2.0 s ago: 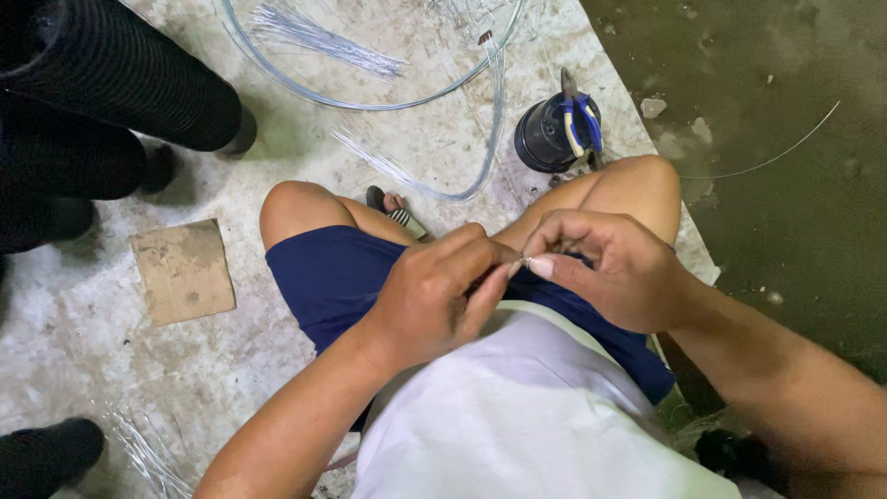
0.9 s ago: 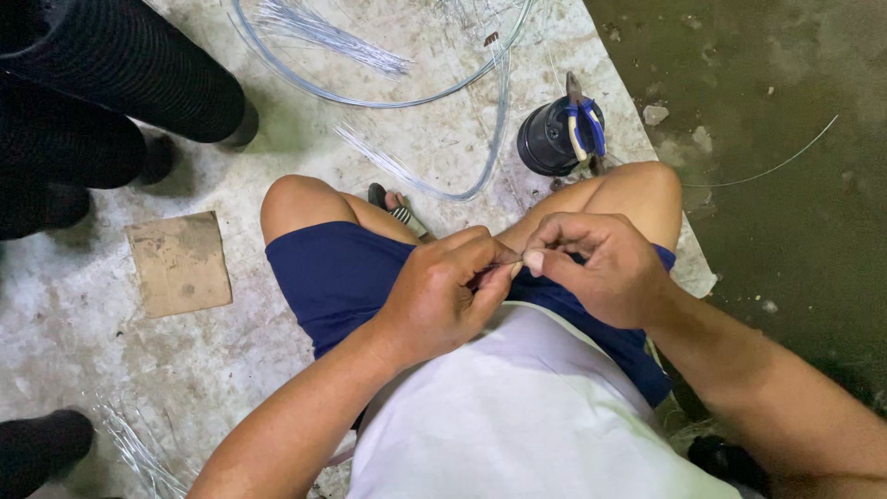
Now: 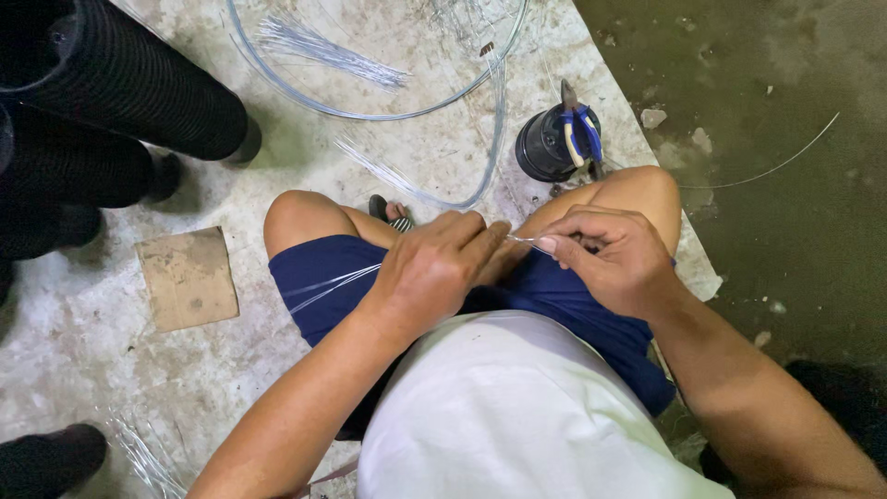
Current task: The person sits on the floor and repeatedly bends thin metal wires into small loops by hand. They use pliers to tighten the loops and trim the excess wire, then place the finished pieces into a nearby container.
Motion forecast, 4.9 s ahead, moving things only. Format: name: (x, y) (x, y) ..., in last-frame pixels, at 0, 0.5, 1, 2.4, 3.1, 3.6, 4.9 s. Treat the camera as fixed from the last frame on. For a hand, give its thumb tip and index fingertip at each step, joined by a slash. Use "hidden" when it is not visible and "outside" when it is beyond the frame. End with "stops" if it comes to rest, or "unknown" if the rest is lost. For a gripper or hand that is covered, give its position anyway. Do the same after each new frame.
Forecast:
pliers with blue and cream handles: (578, 128) (578, 128) (567, 127) (466, 251) (481, 255) (481, 260) (467, 258)
thin twisted wire hanger: (516, 238) (480, 215) (453, 177) (433, 208) (442, 214) (447, 218) (438, 215)
left hand: (501, 253)/(508, 224) (493, 217)/(490, 210) (463, 195)/(467, 182) (427, 232)/(420, 201) (422, 242)/(423, 215) (430, 241)/(425, 222) (430, 247)/(425, 228)
right hand: (546, 245)/(540, 239) (496, 232)/(498, 222) (555, 157)/(588, 123) (488, 268)/(495, 256) (504, 271)/(507, 260) (498, 282)/(494, 267) (490, 279)/(490, 263)

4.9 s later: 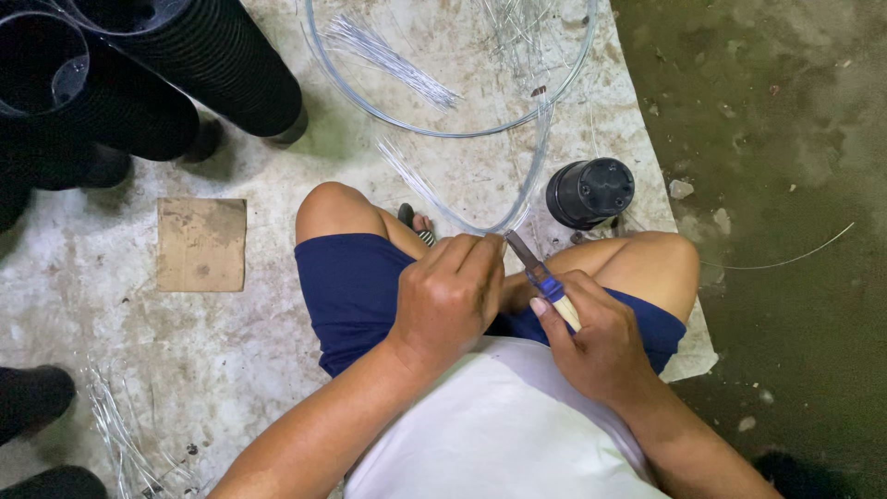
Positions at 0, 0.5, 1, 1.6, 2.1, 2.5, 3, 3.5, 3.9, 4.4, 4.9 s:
pliers with blue and cream handles: (545, 280) (543, 281) (544, 284) (541, 284) (542, 285) (546, 286) (543, 284) (550, 259) (603, 184) (620, 178) (619, 182)
thin twisted wire hanger: (506, 233) (505, 233) (509, 237) (509, 238) (512, 238) (515, 238) (514, 237) (509, 232) (497, 222) (501, 223) (522, 247)
left hand: (495, 262)/(497, 242) (495, 254)/(496, 239) (500, 249)/(508, 256) (497, 248)/(505, 256) (495, 245)/(505, 256) (500, 249)/(511, 259) (495, 248)/(509, 257) (493, 244)/(508, 251) (487, 240)/(498, 236) (491, 242)/(492, 228) (505, 271)/(505, 264)
right hand: (539, 303)/(541, 289) (532, 308)/(525, 293) (533, 304)/(533, 290) (530, 311)/(524, 302) (530, 304)/(533, 296) (532, 307)/(531, 301) (531, 302)/(530, 294) (542, 279)/(542, 279) (592, 200)/(610, 198) (568, 185)/(576, 167) (521, 255)/(513, 253)

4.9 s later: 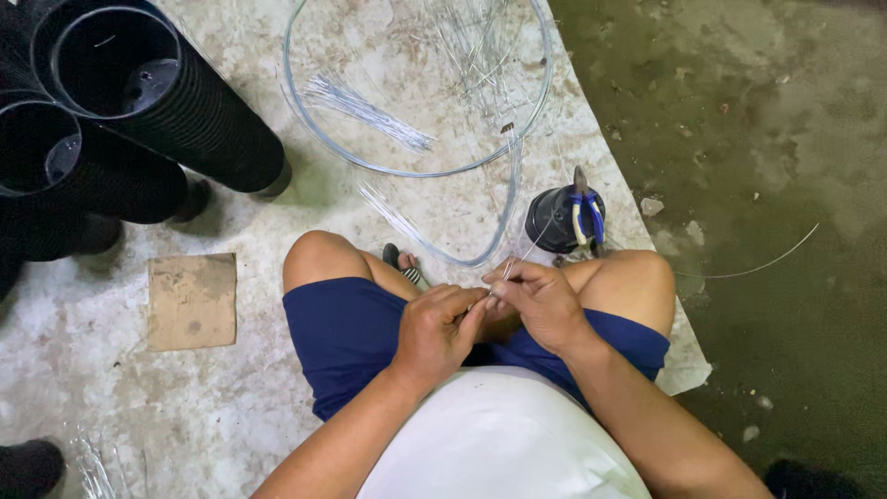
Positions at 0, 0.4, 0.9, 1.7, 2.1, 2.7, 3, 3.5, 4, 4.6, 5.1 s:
thin twisted wire hanger: (499, 279) (501, 265) (507, 262) (474, 290) (510, 151) hidden hidden hidden hidden hidden hidden
left hand: (485, 304)/(485, 297) (479, 298)/(481, 293) (443, 332)/(442, 327) (468, 309)/(465, 299) (380, 285)/(367, 265) (373, 277)/(364, 269) (376, 274)/(369, 268) (381, 275)/(369, 265) (385, 279)/(374, 269) (388, 276)/(380, 273) (402, 283)/(396, 277)
right hand: (500, 286)/(493, 285) (500, 262)/(492, 261) (559, 206)/(548, 208) (481, 272)/(476, 278) (521, 161)/(517, 168) (484, 280)/(482, 279) (490, 286)/(490, 289) (495, 282)/(496, 282) (501, 273)/(496, 268) (494, 271)/(493, 270) (496, 265)/(494, 258)

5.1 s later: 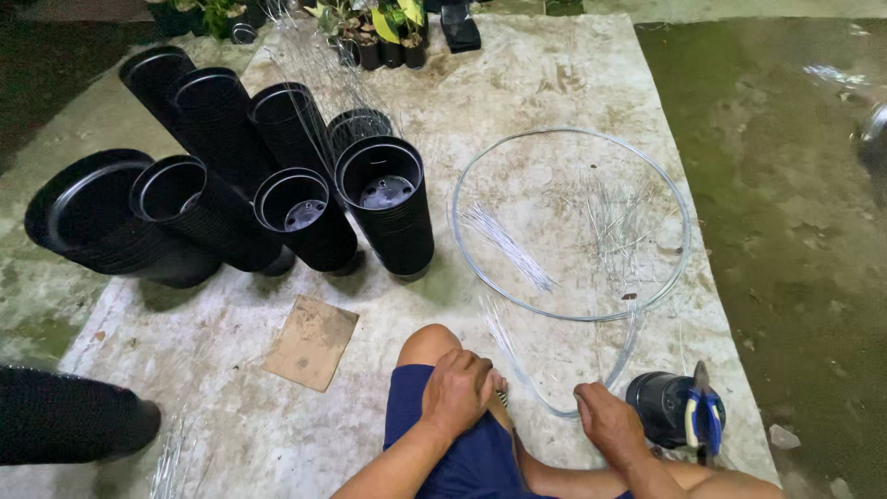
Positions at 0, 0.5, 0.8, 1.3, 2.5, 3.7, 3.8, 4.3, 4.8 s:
long thin wire strands: (575, 399) (565, 415) (639, 461) (618, 497) outside (622, 361) (623, 362) (619, 356) (571, 365)
left hand: (492, 377)/(488, 369) (501, 340)/(513, 333) (525, 363)/(541, 358) (479, 328)/(485, 306) (563, 325)/(575, 313) (616, 374)/(627, 372) (616, 373)/(628, 373) (611, 368)/(624, 371) (571, 324)/(586, 322)
right hand: (578, 400)/(578, 392) (605, 442)/(613, 432) (662, 407)/(688, 383) (709, 435)/(686, 403) (595, 445)/(565, 437) (629, 366)/(637, 342) (629, 367)/(639, 342) (624, 363)/(633, 342) (570, 384)/(580, 366)

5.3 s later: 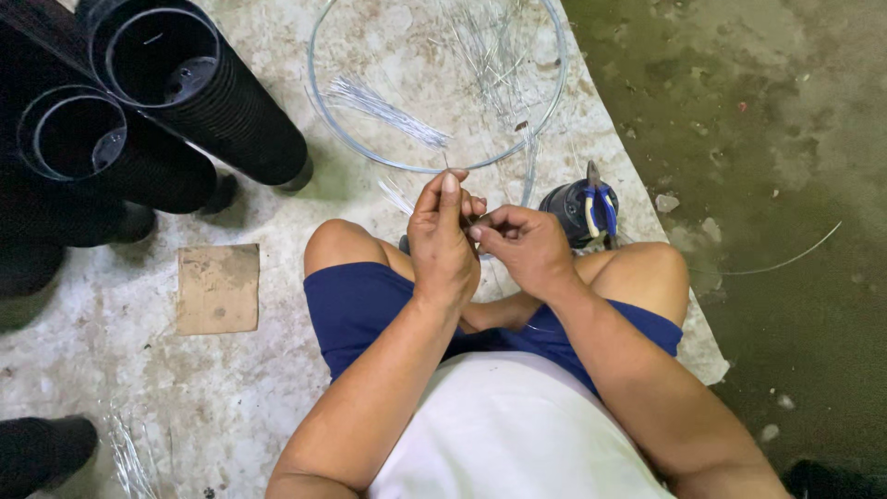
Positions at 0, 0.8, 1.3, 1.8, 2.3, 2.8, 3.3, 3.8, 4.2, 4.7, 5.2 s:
long thin wire strands: (471, 233) (478, 260) (473, 248) (453, 229) (514, 286) (511, 297) (507, 285) (508, 285) (514, 288) (505, 293) (508, 302)
left hand: (449, 182)/(464, 176) (398, 149)/(411, 149) (392, 147)/(406, 140) (372, 170)/(383, 145) (514, 294)/(510, 275) (507, 290)/(510, 291) (495, 279)/(499, 279) (498, 280)/(502, 281) (507, 288)/(498, 292) (503, 293)/(495, 311) (504, 304)/(496, 303)
right hand: (476, 233)/(476, 231) (517, 290)/(517, 301) (528, 292)/(526, 302) (532, 291)/(530, 294) (526, 288)/(531, 285) (520, 300)/(518, 303) (520, 289)/(513, 292) (519, 294)/(512, 295) (518, 299)/(511, 299) (518, 307)/(517, 297) (530, 311)/(523, 316)

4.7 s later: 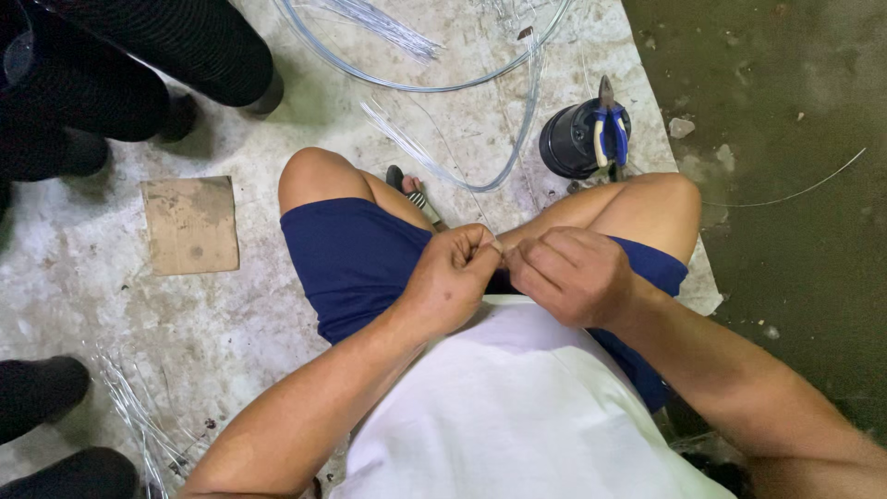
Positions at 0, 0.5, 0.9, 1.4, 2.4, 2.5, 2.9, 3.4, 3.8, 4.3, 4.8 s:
long thin wire strands: (503, 249) (506, 264) (502, 249) (536, 258) (548, 264) (554, 267) (578, 307) (608, 233) (446, 208) (376, 197) (376, 188)
left hand: (501, 247)/(491, 267) (500, 271)/(491, 271) (504, 253)/(496, 275) (530, 266)/(516, 266) (543, 282)/(536, 265) (540, 288)/(550, 246) (534, 314)/(546, 293) (394, 270)/(393, 252) (382, 237)/(369, 208) (373, 210)/(372, 201) (369, 201)/(366, 191)
right hand: (518, 267)/(517, 257) (531, 271)/(522, 276) (527, 273)/(523, 261) (555, 265)/(545, 264) (586, 308)/(568, 282) (589, 307)/(573, 275) (619, 319)/(622, 326) (883, 164)/(866, 206) (566, 169)/(552, 184) (451, 158)/(443, 163) (461, 95)/(464, 86)

